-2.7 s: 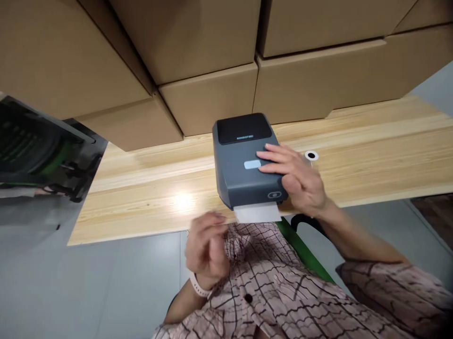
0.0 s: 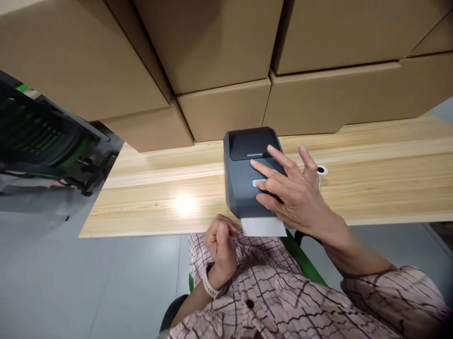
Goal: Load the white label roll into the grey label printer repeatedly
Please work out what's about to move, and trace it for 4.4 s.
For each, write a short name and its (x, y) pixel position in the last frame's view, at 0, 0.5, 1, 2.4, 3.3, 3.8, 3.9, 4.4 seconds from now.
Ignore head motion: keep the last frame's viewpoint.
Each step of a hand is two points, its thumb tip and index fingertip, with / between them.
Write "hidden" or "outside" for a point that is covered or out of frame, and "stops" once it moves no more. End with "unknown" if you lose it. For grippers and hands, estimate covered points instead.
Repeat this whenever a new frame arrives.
grey label printer: (253, 173) (257, 177) (253, 155) (251, 152) (249, 153) (249, 156) (249, 155) (246, 152)
large white label roll: hidden hidden (250, 165) (319, 125) (288, 142) stops
small white paper roll with black core: (321, 172) (321, 172) (321, 172) (321, 172) (303, 173) (347, 174) (331, 176) (246, 176)
left hand: (221, 222)/(235, 235) (234, 224)/(222, 191) (216, 148)/(212, 135) (230, 173)/(230, 149) stops
right hand: (252, 196)/(253, 194) (294, 212)/(291, 178) (286, 121)/(314, 46) (312, 143)/(304, 92) (309, 178)/(298, 172) (342, 176)/(301, 180) (326, 184)/(289, 177) (253, 183)/(240, 166)

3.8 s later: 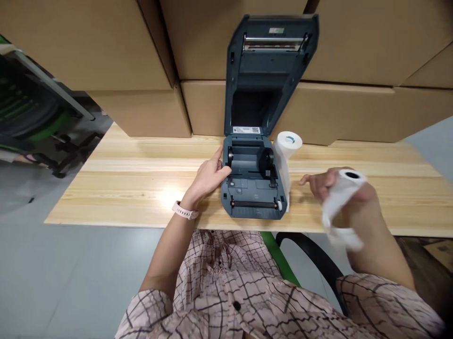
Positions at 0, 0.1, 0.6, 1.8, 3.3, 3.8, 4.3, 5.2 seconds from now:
grey label printer: (251, 153) (252, 152) (248, 149) hidden (250, 151) (254, 152) (257, 148) (259, 170)
small white paper roll with black core: (348, 182) (338, 180) (248, 173) stops
right hand: (337, 183)/(295, 184) (324, 189)/(286, 179) (250, 182)/(238, 163) (254, 204)/(250, 193) (254, 205)/(248, 195) (270, 197)/(257, 183) (364, 53)/(286, 45) (278, 193)/(257, 175)

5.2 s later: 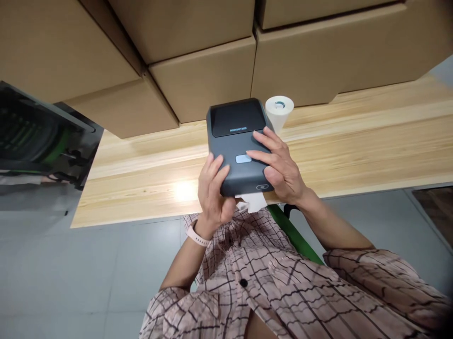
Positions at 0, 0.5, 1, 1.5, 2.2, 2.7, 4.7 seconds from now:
grey label printer: (239, 147) (238, 149) (237, 149) (239, 143) (235, 125) stops
small white paper roll with black core: (238, 151) (238, 151) (238, 151) (238, 151) (238, 151) (238, 149) (292, 142)
left hand: (237, 208)/(236, 175) (248, 199)/(258, 202) (217, 214)/(197, 204) (206, 156)/(203, 147) (225, 149)/(201, 124) (225, 149)/(203, 125) (218, 150)/(207, 121)
right hand: (265, 167)/(242, 153) (265, 170)/(246, 153) (240, 191)/(237, 164) (266, 189)/(262, 129) outside (224, 144)/(235, 150) (260, 137)/(252, 107)

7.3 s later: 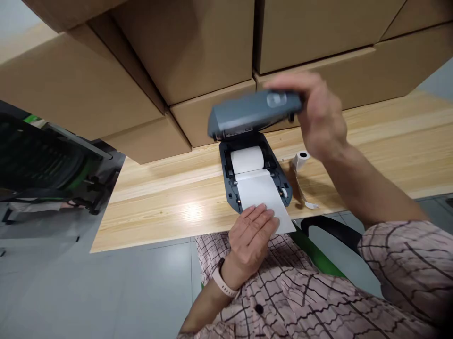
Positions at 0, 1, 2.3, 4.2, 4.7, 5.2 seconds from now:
grey label printer: (251, 149) (252, 164) (252, 165) (256, 168) stops
left hand: (268, 229)/(284, 219) (245, 186)/(224, 161) (263, 222)/(260, 243) (225, 208)/(222, 185) unknown
right hand: (304, 81)/(263, 82) (284, 192)/(269, 169) (255, 197)/(252, 184) (303, 187)/(286, 168) (305, 178)/(281, 162) (329, 173)/(295, 154)

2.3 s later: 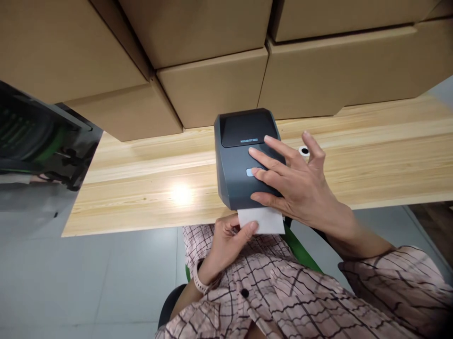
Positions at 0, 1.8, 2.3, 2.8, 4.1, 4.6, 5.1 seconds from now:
grey label printer: (249, 158) (253, 162) (253, 161) (254, 160) (255, 144) (247, 133) (249, 135)
left hand: (254, 221)/(248, 240) (215, 203)/(214, 177) unknown
right hand: (249, 195)/(248, 180) (300, 187)/(285, 164) (304, 178)/(280, 158) (335, 177)/(299, 151) (242, 165)/(224, 147) (229, 124)/(225, 129) (234, 155)/(221, 139)

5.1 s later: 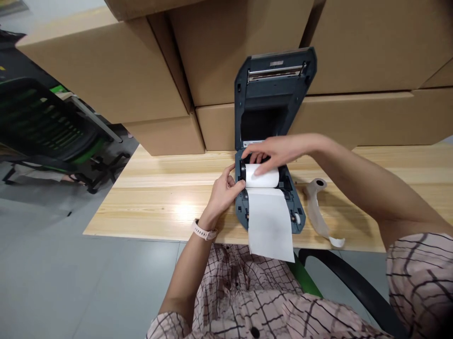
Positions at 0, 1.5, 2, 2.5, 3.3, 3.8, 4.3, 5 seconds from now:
large white label roll: (262, 175) (299, 156) stops
small white paper roll with black core: (318, 186) (318, 186) (361, 182) (276, 182) (259, 186) (261, 186) stops
right hand: (253, 176)/(241, 162) (328, 175)/(317, 158) (353, 185)/(329, 181) (288, 189)/(272, 184) (269, 206)/(254, 202) (268, 228)/(254, 212) (272, 228)/(257, 212) (315, 208)/(294, 202)

